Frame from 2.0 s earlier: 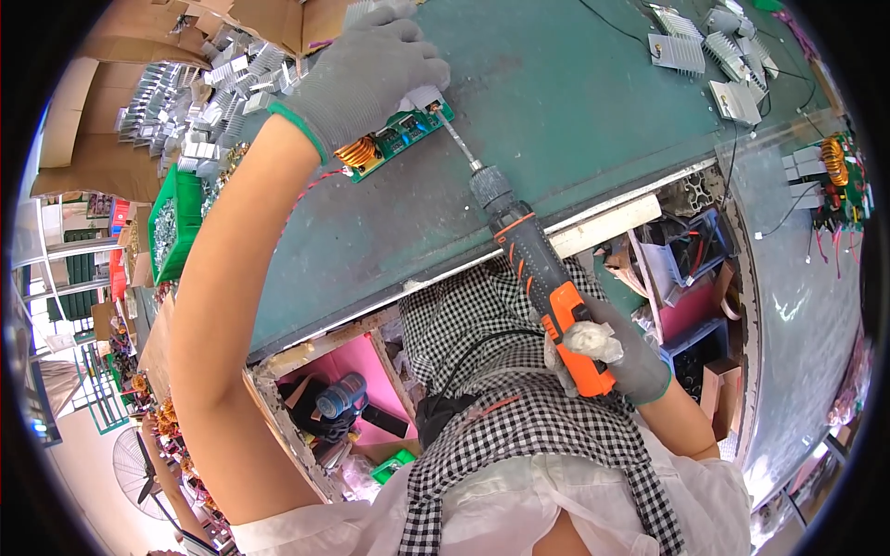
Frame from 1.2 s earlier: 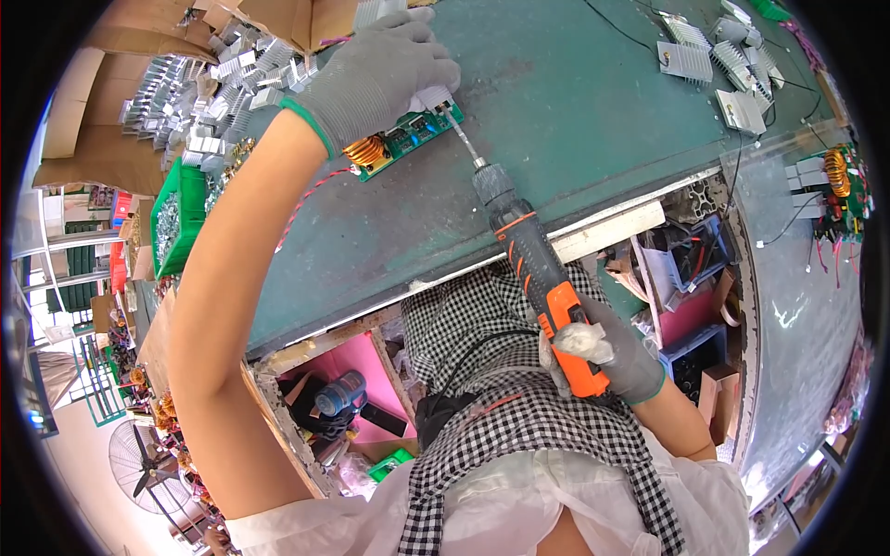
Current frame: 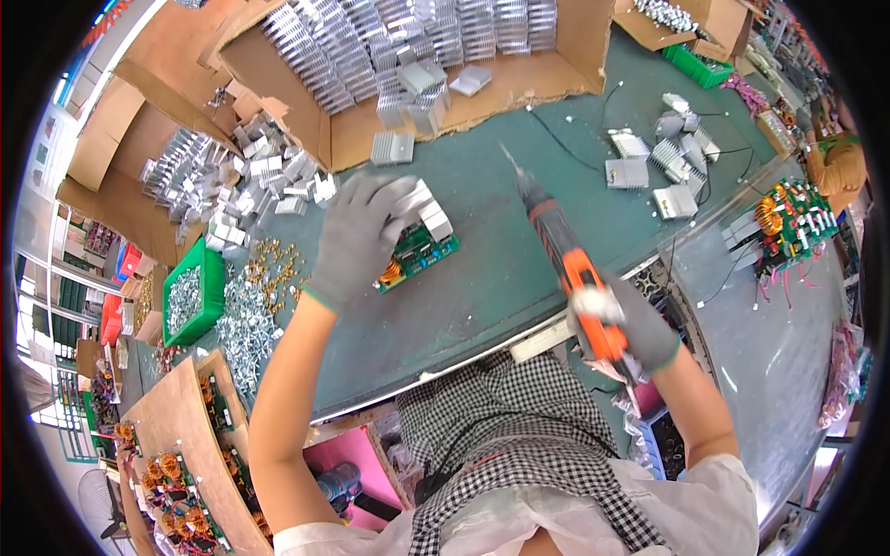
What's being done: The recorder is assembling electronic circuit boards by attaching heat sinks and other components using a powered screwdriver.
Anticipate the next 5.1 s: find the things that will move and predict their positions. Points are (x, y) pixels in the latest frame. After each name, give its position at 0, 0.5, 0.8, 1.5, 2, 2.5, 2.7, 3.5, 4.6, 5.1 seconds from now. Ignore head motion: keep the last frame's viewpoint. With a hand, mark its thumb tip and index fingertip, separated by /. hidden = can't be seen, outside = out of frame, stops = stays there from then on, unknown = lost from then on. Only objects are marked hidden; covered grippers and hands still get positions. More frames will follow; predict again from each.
orange and black electric screwdriver: (572, 264) (522, 154) (522, 154) (522, 154) (522, 154) (522, 154) (522, 154) (522, 154) (564, 291) (562, 340)
green circuit board with copper coil: (414, 246) (414, 234) (420, 231) (397, 266) (397, 266) (397, 266) (397, 266) (405, 241) (408, 229) (408, 229)
finned aluminium heat sink with sensor wire: (626, 174) (626, 174) (636, 175) (415, 235) (408, 214) (409, 228) (411, 227) (411, 228) (418, 219) (418, 219)
left hand: (401, 223)/(416, 185) (407, 274)/(399, 229) (415, 268)/(407, 221) (362, 197)/(412, 190) (384, 200)/(390, 198) (418, 249)/(401, 198) (417, 245)/(400, 209) (416, 247)/(408, 214) (335, 279)/(324, 265) (289, 328)/(283, 323)
right hand: (579, 296)/(569, 291) (560, 217)/(567, 186) (649, 190)/(647, 157) (448, 273)/(424, 216) (435, 226)/(400, 184) (434, 238)/(415, 212) (433, 238)/(422, 213) (440, 238)/(421, 222) (598, 347)/(593, 283) (602, 388)/(554, 367)

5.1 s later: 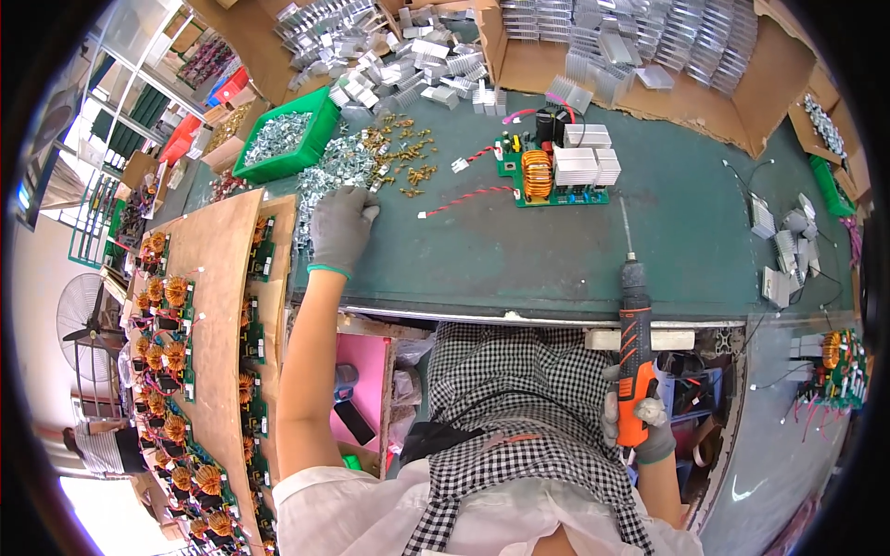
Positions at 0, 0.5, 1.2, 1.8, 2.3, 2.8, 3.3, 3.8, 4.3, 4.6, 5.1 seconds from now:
orange and black electric screwdriver: (634, 347) (575, 373) (551, 371) (558, 371) (573, 370) (605, 354) (607, 339) (601, 329) (594, 362) (579, 362) (567, 369)
small brass screw: hidden hidden (412, 184) (481, 226) (501, 226) (579, 195) (580, 191) (580, 185) hidden hidden hidden
left hand: (373, 210)/(369, 202) (366, 196)/(363, 192) (403, 196)/(402, 180) (471, 216)/(486, 215) (498, 215)/(499, 219) (560, 161)/(556, 134) (560, 176)/(564, 139) (562, 173)/(571, 141) (425, 183)/(419, 178) (426, 195)/(417, 187) (475, 188)/(488, 194)
right hand: (647, 411)/(610, 369) (571, 452)/(572, 404) (555, 457)/(564, 409) (556, 459)/(570, 411) (559, 451)/(584, 396) (586, 420)/(584, 379) (593, 400)/(570, 374) (603, 387)/(572, 364) (597, 423)/(590, 391) (577, 430)/(576, 394) (565, 460)/(571, 406)

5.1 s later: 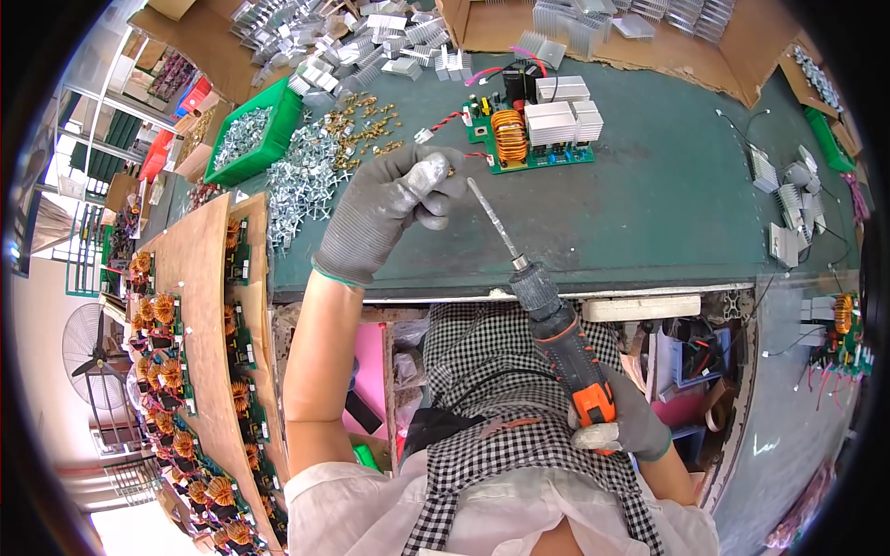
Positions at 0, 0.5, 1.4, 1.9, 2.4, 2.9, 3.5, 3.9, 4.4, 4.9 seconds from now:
orange and black electric screwdriver: (565, 347) (562, 350) (565, 346) (588, 326) (587, 313) (583, 313) (584, 315) (587, 317) (586, 314) (595, 334)
small brass screw: (453, 172) (461, 187) (469, 184) (545, 159) (544, 148) (542, 147) (544, 148) (544, 148) (543, 148) hidden
left hand: (438, 158)/(458, 163) (461, 166)/(476, 171) (466, 163)/(482, 169) (514, 114)/(509, 91) (548, 139)/(548, 102) (548, 136)/(548, 104) (545, 131)/(548, 100) (544, 126)/(551, 97) (546, 126)/(547, 102) (544, 139)/(553, 110)
right hand: (570, 445)/(573, 385) (563, 443)/(575, 387) (566, 449)/(572, 394) (586, 391)/(572, 361) (596, 374)/(573, 354) (581, 376)/(560, 345) (600, 377)/(563, 351) (584, 384)/(570, 349) (588, 370)/(571, 346) (596, 399)/(586, 354)

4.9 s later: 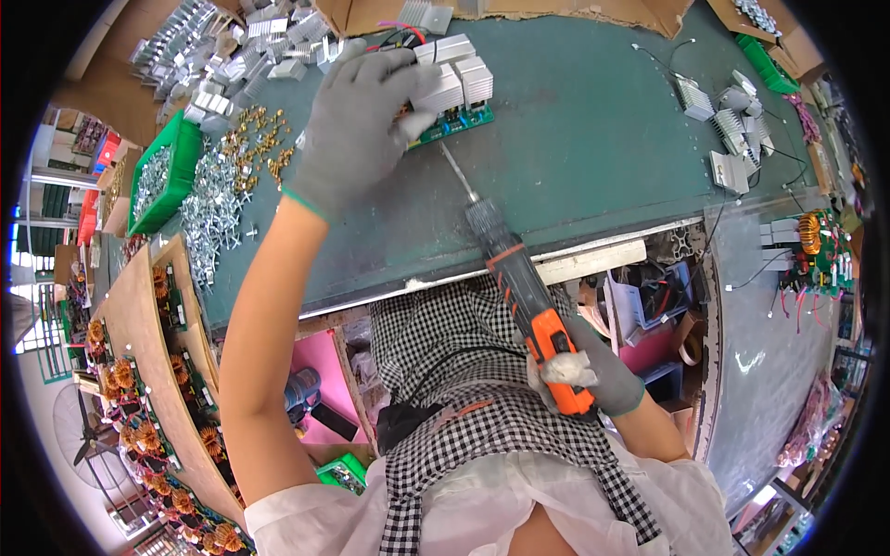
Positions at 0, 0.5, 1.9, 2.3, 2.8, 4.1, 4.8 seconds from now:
orange and black electric screwdriver: (530, 303) (588, 300) (639, 135) stops
long thin metal hand tool: hidden hidden hidden (570, 331) (479, 175) (464, 170) (533, 269)
left hand: (427, 109)/(431, 76) (422, 179)/(423, 163) (370, 202)/(365, 170) (425, 99)/(424, 48) (421, 95)/(420, 57) (423, 92)/(418, 55) (412, 100)/(413, 61)
right hand: (545, 373)/(527, 324) (604, 375)/(587, 326) (635, 312)/(631, 321) (608, 369)/(603, 326) (507, 225)/(495, 181) (476, 235)/(472, 191) (558, 336)/(544, 305)

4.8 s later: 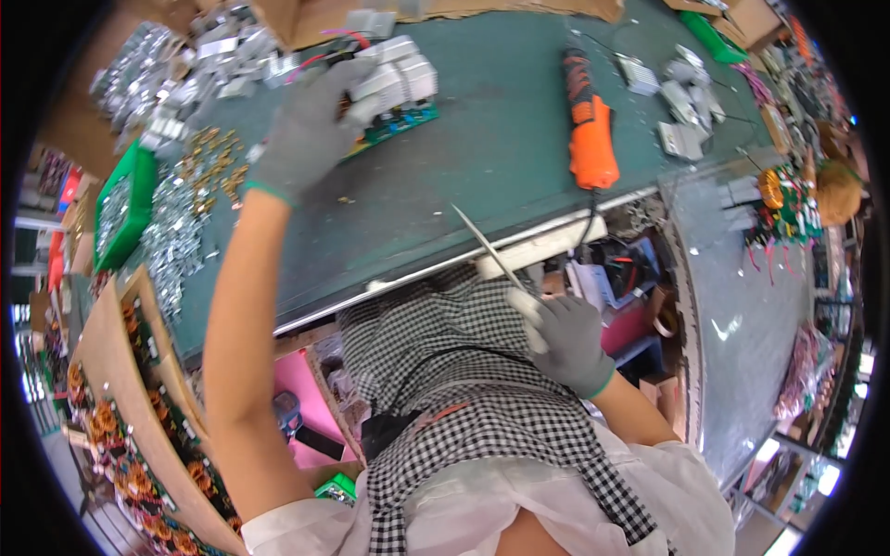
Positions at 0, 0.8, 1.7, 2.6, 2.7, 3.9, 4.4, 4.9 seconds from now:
orange and black electric screwdriver: (588, 122) (588, 122) (526, 291) (498, 324) (494, 320) (492, 294) (496, 293) (484, 275)
small brass screw: (346, 200) (346, 200) hidden (347, 190) (348, 193) (363, 150) (373, 137) (382, 122)
left hand: (366, 104)/(365, 65) (255, 193)/(252, 160) (337, 177)/(346, 155) (327, 176)/(358, 176) (336, 174)/(355, 178) (354, 127)/(368, 145) (358, 118)/(357, 134) (384, 104)/(376, 67)
right hand: (531, 324)/(512, 293) (580, 328)/(564, 312) (569, 343)/(499, 323) (527, 404)/(513, 347) (520, 398)/(518, 336) (517, 391)/(513, 319) (516, 377)/(510, 318) (502, 335)/(488, 312)

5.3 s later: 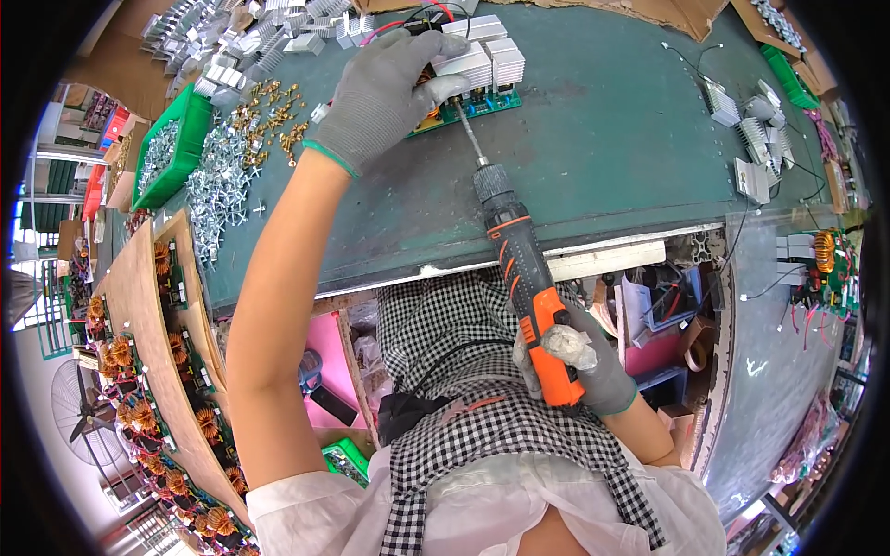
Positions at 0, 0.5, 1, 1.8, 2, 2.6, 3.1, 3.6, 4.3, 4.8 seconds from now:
orange and black electric screwdriver: (528, 279) (534, 280) (526, 283) (525, 280) (529, 284) (533, 277) (541, 276) (537, 275) (632, 238) (633, 121)
left hand: (454, 81)/(456, 44) (463, 81)/(462, 49) (455, 77)/(464, 42) (458, 79)/(460, 48) (455, 77)/(465, 44) (464, 72)/(454, 45) (462, 73)/(456, 44) (453, 62)/(446, 37) (459, 95)/(476, 85) (444, 92)/(470, 73)
right hand: (538, 344)/(521, 312) (543, 336)/(524, 316) (552, 329)/(499, 312) (563, 331)/(505, 318) (550, 342)/(519, 329) (539, 341)/(538, 286) (558, 327)/(542, 295) (557, 330)/(545, 289) (662, 273)/(632, 254) (618, 312)/(616, 299)

